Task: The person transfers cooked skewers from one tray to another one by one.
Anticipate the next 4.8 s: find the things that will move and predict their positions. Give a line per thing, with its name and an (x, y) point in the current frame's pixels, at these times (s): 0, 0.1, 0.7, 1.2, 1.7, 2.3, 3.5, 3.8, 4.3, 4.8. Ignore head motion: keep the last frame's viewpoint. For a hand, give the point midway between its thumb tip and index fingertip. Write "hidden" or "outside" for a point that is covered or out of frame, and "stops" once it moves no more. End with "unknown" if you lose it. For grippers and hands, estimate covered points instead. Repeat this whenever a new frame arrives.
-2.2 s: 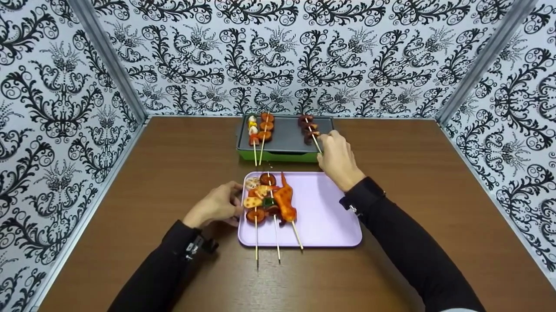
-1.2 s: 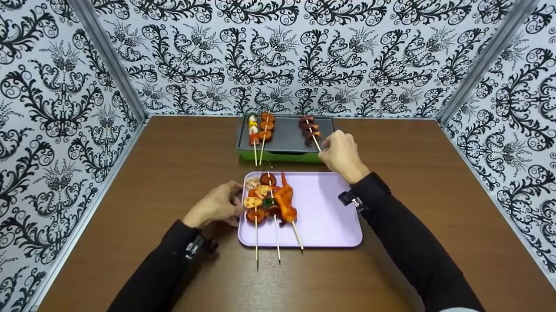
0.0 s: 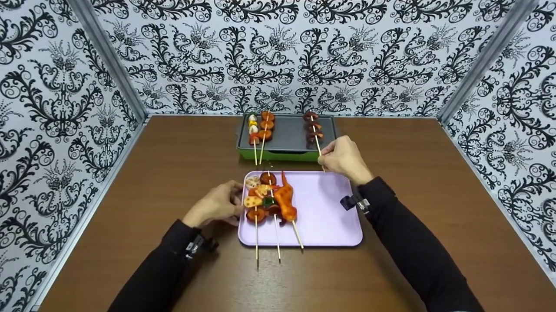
dark red octopus skewer: (315, 134) (315, 134) (317, 144) (313, 153) (311, 168) (308, 183) (302, 200) stops
right hand: (324, 161) (324, 162) (327, 176) (325, 191) (324, 206) (324, 219) (319, 234) (319, 235) (316, 234) (318, 226)

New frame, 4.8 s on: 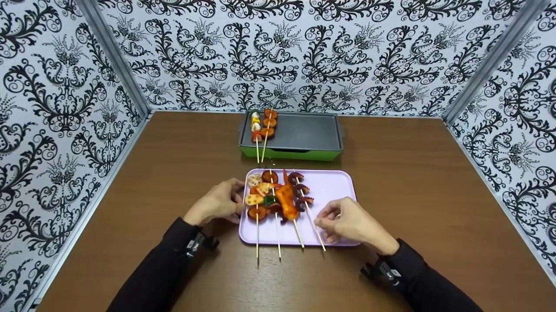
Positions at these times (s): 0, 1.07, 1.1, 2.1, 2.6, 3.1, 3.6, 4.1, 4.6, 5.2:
left hand: (247, 200) (247, 201) (247, 201) (244, 196) (246, 165) (256, 146) (259, 150) (260, 156) (256, 156) (268, 167)
right hand: (319, 226) (352, 193) (353, 193) (356, 199) stops

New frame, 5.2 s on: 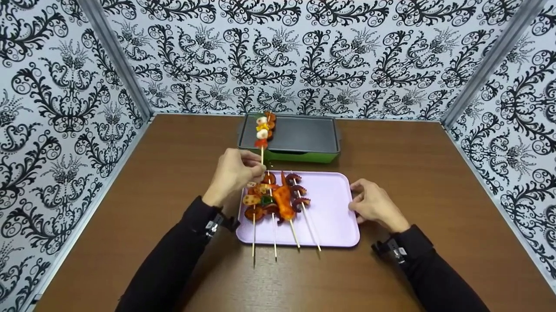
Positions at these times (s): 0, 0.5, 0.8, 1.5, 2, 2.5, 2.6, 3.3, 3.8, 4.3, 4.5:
egg and pepper skewer: (261, 142) (278, 160) (289, 173) (304, 198) (311, 203) (318, 210) stops
left hand: (264, 168) (279, 188) (287, 202) (301, 226) (314, 225) (327, 241) (328, 242) (321, 220) (302, 186) (280, 164) (275, 157)

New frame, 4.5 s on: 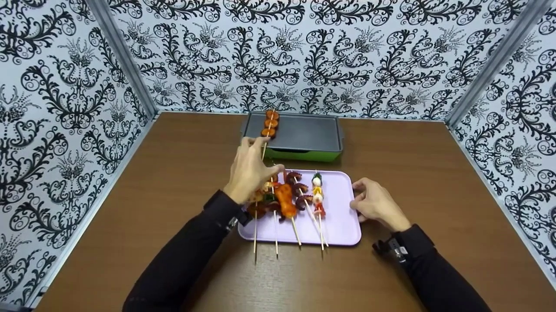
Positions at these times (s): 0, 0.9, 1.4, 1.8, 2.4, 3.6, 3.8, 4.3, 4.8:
skewer of three orange rounds: (268, 133) (268, 133) (268, 133) (268, 135) (268, 137) (284, 150) (291, 157) (305, 171) (320, 185)
left hand: (277, 155) (267, 150) (266, 152) (266, 155) (268, 157) (286, 179) (291, 186) (305, 203) (319, 219)

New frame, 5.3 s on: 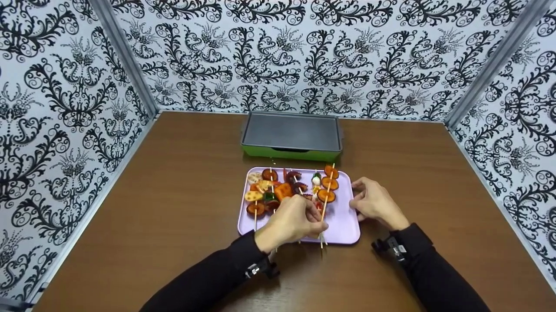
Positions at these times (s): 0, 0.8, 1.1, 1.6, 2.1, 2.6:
skewer of three orange rounds: (327, 196) (332, 202) (333, 204) (334, 207) stops
left hand: (325, 228) (334, 233) (339, 236) (338, 241) (338, 238) (335, 226)

